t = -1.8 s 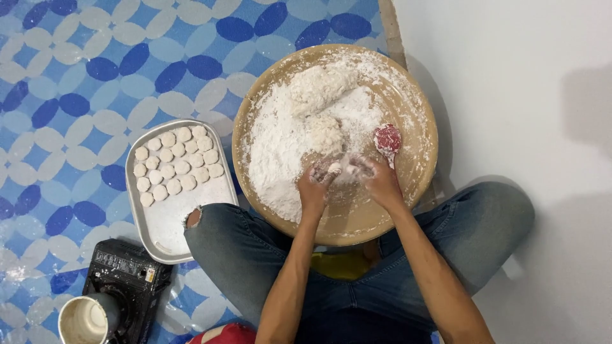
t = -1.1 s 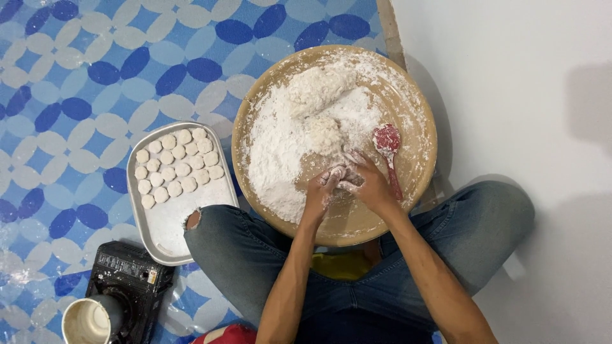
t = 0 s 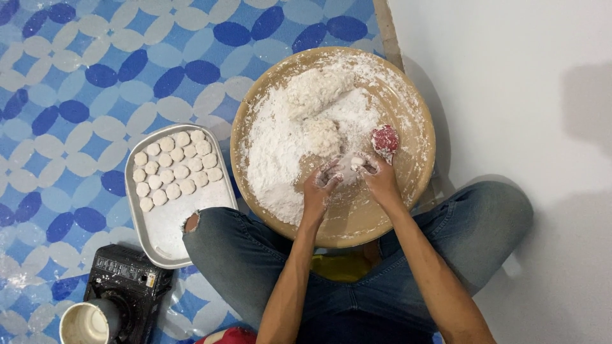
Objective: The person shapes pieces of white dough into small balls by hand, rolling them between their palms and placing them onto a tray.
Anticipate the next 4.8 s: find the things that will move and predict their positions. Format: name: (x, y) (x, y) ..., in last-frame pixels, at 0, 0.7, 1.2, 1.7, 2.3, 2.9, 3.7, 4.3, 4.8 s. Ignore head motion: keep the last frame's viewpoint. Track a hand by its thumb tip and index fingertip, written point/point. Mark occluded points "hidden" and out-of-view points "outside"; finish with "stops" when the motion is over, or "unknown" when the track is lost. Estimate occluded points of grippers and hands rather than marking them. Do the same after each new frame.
left hand: (332, 179)/(326, 162) (327, 172)/(337, 173) (341, 179)/(335, 169) (339, 181)/(328, 165) (343, 182)/(335, 165) (341, 179)/(327, 168) (342, 190)/(351, 175) (333, 170)/(332, 160) (314, 171)/(308, 164)
right hand: (360, 176)/(360, 160) (359, 174)/(358, 165) (343, 191)/(340, 172) (341, 191)/(342, 169) (344, 191)/(342, 178) (352, 186)/(349, 168) (367, 173)/(365, 159) (401, 163)/(394, 133) (408, 149)/(392, 140)

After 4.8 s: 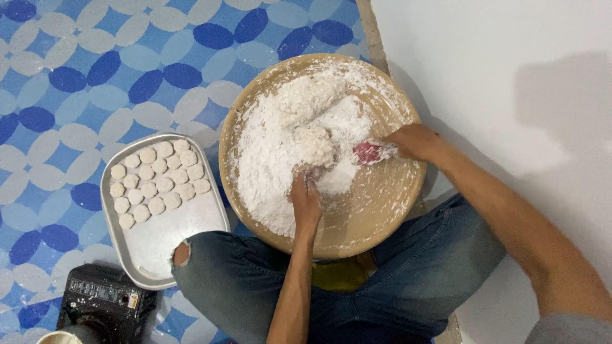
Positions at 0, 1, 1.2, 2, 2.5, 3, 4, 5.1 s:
red plastic spoon: (377, 152) (368, 138) (359, 149) (336, 169) (334, 167) (328, 178) (352, 188) (340, 193)
left hand: (310, 178)/(302, 171) (314, 148)/(300, 143) (313, 146)/(301, 140) (313, 144)/(301, 141) (308, 144)/(298, 140) (312, 144)/(299, 142) (316, 154)/(301, 141) (293, 169)/(291, 157)
right hand: (401, 154)/(384, 145) (397, 145)/(372, 141) (387, 157)/(362, 149) (365, 177)/(355, 172) (361, 175)/(351, 175) (355, 186)/(347, 185) (375, 199)/(356, 188) (364, 206)/(345, 191)

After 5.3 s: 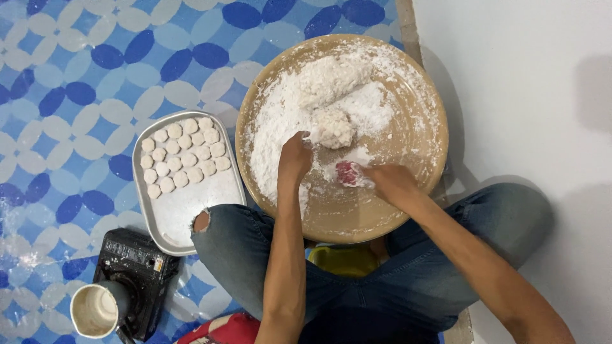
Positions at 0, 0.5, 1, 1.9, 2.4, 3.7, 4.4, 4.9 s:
red plastic spoon: (355, 174) (337, 181) (350, 167) (374, 151) (383, 153) stops
left hand: (309, 153)/(310, 136) (317, 141)/(312, 134) (309, 142)/(310, 135) (312, 161)/(308, 148) (330, 168)/(317, 148) (302, 155)/(300, 145) (309, 155)/(308, 148) (317, 172)/(295, 138)
right hand: (381, 193)/(363, 176) (356, 200)/(340, 184) (374, 191)/(359, 171) (393, 175)/(383, 156) (347, 180)/(320, 159) (327, 174)/(320, 152) (330, 169)/(325, 157) (338, 173)/(321, 162)

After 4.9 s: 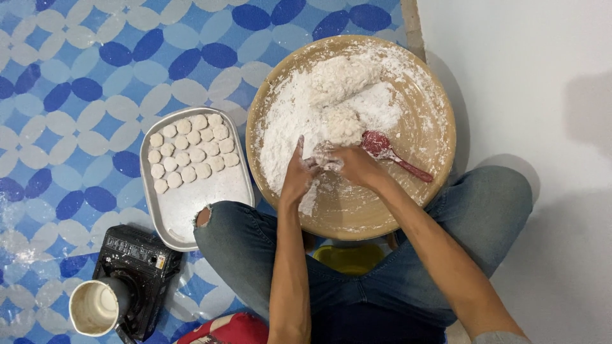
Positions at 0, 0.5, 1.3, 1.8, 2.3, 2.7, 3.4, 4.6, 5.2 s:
small piece of dough: hidden hidden (321, 150) (328, 149) (328, 147) (329, 150) (324, 165) (315, 179) (323, 178)
left hand: (322, 169)/(301, 135) (307, 161)/(299, 142) (309, 161)/(307, 143) (324, 152)/(320, 141) (328, 151)/(324, 144) (329, 153)/(328, 148) (317, 167)/(317, 164) (318, 174)/(318, 166) (314, 176)/(320, 169)
right hand: (343, 171)/(326, 159) (335, 168)/(326, 159) (327, 165)/(323, 160) (333, 150)/(333, 150) (336, 155)/(338, 148) (336, 156)/(338, 152) (334, 180)/(330, 162) (326, 198)/(319, 174) (324, 188)/(327, 181)

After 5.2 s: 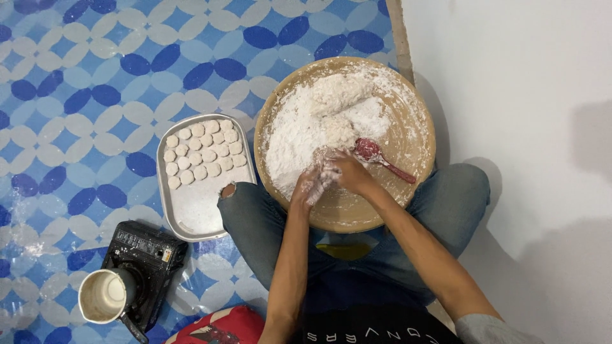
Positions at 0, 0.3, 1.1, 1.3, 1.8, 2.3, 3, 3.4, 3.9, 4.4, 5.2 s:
left hand: (317, 170)/(322, 164) (318, 168)/(321, 162) (319, 164)/(322, 157) (304, 156)/(320, 163) (309, 160)/(321, 158) (299, 154)/(325, 149) (321, 162)/(325, 156) (317, 168)/(318, 163) (328, 172)/(323, 164) (325, 169)/(322, 163) (309, 176)/(312, 169)
right hand: (327, 176)/(329, 171) (327, 179)/(322, 160) (329, 181)/(329, 162) (325, 185)/(323, 158) (326, 179)/(324, 156) (329, 179)/(326, 172) (333, 172)/(331, 169) (335, 177)/(325, 174) (333, 178)/(333, 171) (330, 185)/(322, 159) (339, 178)/(332, 168)

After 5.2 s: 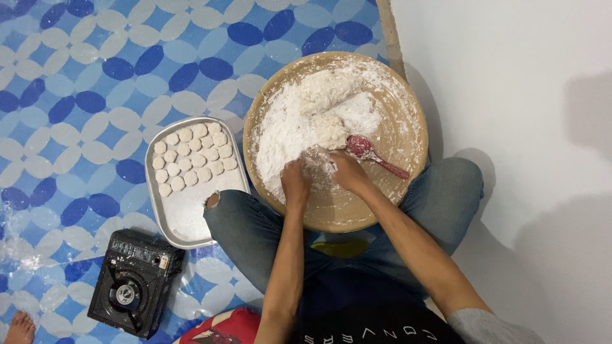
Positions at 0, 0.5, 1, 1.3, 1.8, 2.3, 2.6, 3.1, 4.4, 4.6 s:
left hand: (304, 174)/(307, 167) (308, 174)/(311, 166) (310, 174)/(308, 166) (307, 172)/(300, 163) (310, 181)/(312, 167) (308, 178)/(309, 167) (317, 163)/(316, 157) (315, 164)/(313, 159) (314, 166)/(312, 162) (310, 162)/(310, 160)
right hand: (334, 174)/(327, 164) (331, 182)/(317, 167) (324, 176)/(319, 165) (324, 176)/(316, 164) (319, 170)/(318, 164) (328, 171)/(326, 163) (326, 170)/(325, 162) (326, 165)/(327, 162) (330, 169)/(327, 163) (321, 170)/(322, 160)

